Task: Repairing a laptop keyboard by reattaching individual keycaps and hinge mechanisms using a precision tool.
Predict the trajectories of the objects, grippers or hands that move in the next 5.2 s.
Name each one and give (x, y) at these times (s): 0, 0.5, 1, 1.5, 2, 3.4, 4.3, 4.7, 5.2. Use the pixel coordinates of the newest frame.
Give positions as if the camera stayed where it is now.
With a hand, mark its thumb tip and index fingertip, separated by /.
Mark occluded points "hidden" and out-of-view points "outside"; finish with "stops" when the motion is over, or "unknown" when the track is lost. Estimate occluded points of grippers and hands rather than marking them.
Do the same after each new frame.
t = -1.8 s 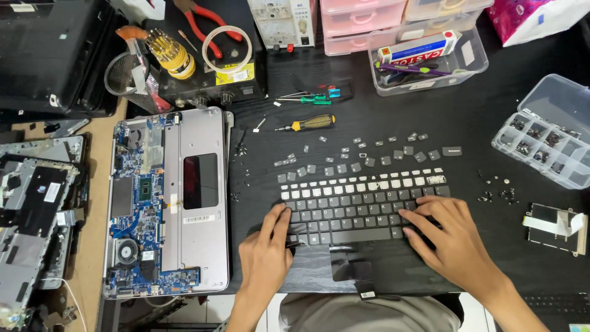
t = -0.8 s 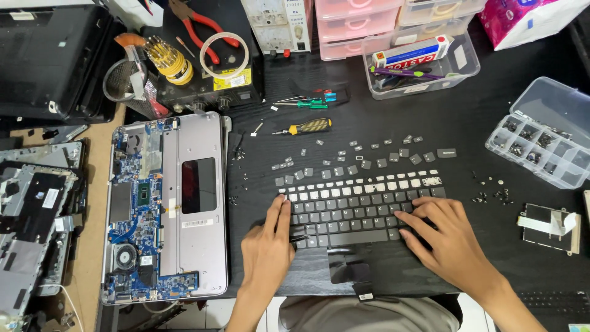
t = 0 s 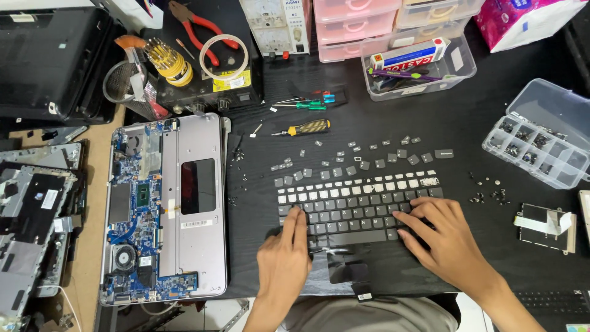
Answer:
black precision tweezers: (314, 250) (269, 231) (263, 215) (268, 215) (270, 215) (274, 215) (274, 215) stops
left hand: (290, 249)/(299, 214) (286, 227)/(283, 200) (252, 227)/(258, 215) (252, 231)/(261, 215) (250, 236)/(261, 215) (257, 232)/(268, 215) (257, 232)/(268, 215) (241, 242)/(260, 213) (241, 238)/(263, 215)
right hand: (401, 231)/(396, 216) (383, 231)/(375, 218) (287, 212)/(284, 206) (294, 231)/(285, 207) (295, 233)/(286, 210) (315, 223)/(313, 201) (332, 224)/(312, 198) (310, 220)/(295, 207) (301, 221)/(291, 208)

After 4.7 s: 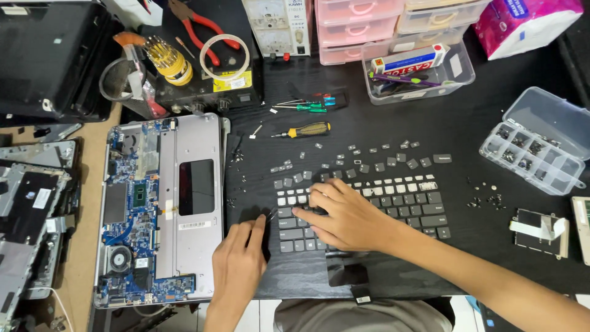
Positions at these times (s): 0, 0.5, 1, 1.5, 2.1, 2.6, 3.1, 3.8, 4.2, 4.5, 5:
left hand: (242, 246)/(261, 217) (241, 241)/(264, 218) (246, 228)/(268, 216) (251, 227)/(266, 217) (256, 226)/(264, 223) (260, 227)/(264, 218) (261, 227)/(264, 219) (262, 226)/(272, 209) (259, 222)/(270, 213) (267, 225)/(264, 232) (266, 224)/(268, 221)
right hand: (312, 224)/(297, 211) (303, 225)/(293, 212) (301, 226)/(291, 212) (298, 234)/(288, 223) (299, 232)/(288, 222) (300, 233)/(288, 222) (301, 231)/(290, 220) stops

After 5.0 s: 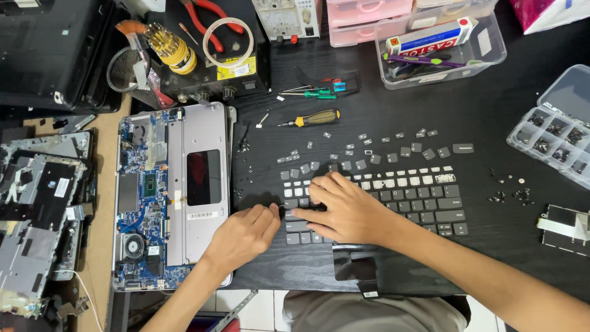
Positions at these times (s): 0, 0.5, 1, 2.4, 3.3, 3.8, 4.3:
black precision tweezers: (281, 207) (275, 210) (268, 212) hidden hidden hidden hidden
left hand: (270, 217)/(272, 213) (270, 213)/(271, 214) (259, 223)/(262, 212) (278, 211)/(279, 214) stops
right hand: (306, 224)/(297, 214) (306, 210)/(299, 200) (289, 203)/(304, 203) (298, 203)/(299, 206) stops

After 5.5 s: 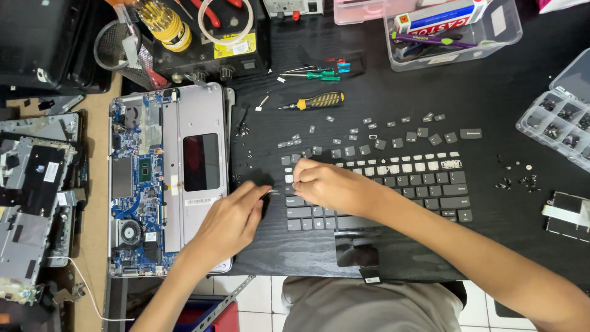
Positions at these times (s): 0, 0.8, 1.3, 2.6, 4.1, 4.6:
black precision tweezers: (268, 193) (280, 200) (275, 204) (279, 198) (280, 197) hidden
left hand: (261, 204)/(272, 195) (271, 207)/(278, 200) (272, 204)/(281, 200) (272, 204)/(279, 199) (274, 203)/(279, 201) (274, 197)/(277, 197)

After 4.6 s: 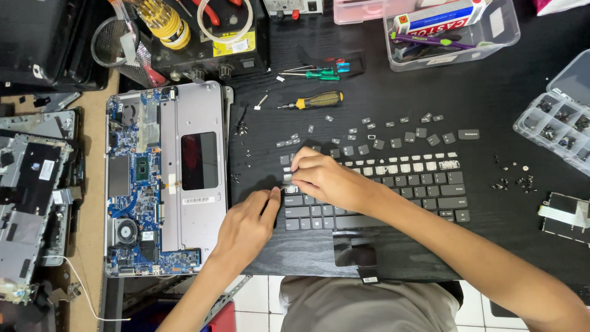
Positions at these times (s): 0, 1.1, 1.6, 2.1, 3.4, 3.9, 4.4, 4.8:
left hand: (273, 196)/(276, 196) (277, 192)/(277, 198) (277, 194)/(277, 197) (277, 193)/(277, 199) (270, 198)/(275, 195) (277, 198)/(282, 194) (278, 199)/(292, 169) (278, 195)/(292, 168)
right hand: (294, 181)/(302, 189) (295, 179)/(300, 184) (296, 181)/(296, 183) (294, 187)/(298, 189) (311, 170)/(310, 164) stops

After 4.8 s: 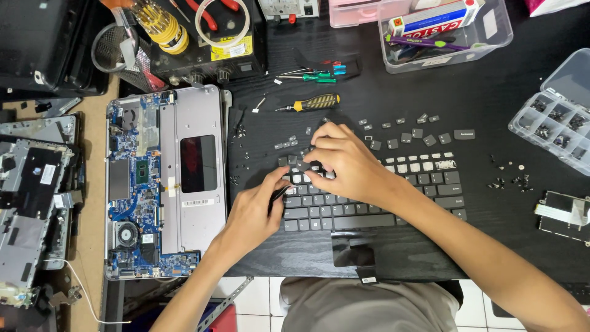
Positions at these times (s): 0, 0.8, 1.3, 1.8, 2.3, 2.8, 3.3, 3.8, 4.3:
black precision tweezers: (276, 196) (265, 191) (261, 177) (246, 181) (244, 178) (246, 180) (245, 186) (255, 193) (244, 197)
gray rectangular keycap: (305, 166) (302, 170) (298, 183) (276, 183) (263, 188) (266, 185) (267, 187) (272, 191) (270, 195)
left hand: (276, 196)/(290, 169) (275, 190)/(285, 166) (289, 185)/(288, 177) (270, 186)/(273, 180) (254, 189)/(258, 184) (257, 184)/(261, 182) (259, 188)/(259, 180) (264, 198)/(264, 191) (246, 205)/(257, 178)
right hand: (309, 172)/(311, 166) (306, 176)/(309, 170) (300, 184)/(307, 182) (308, 181)/(292, 172) (320, 180)/(297, 151) (320, 170)/(305, 140) (307, 177)/(297, 183) (312, 170)/(311, 177) (332, 163)/(327, 175)

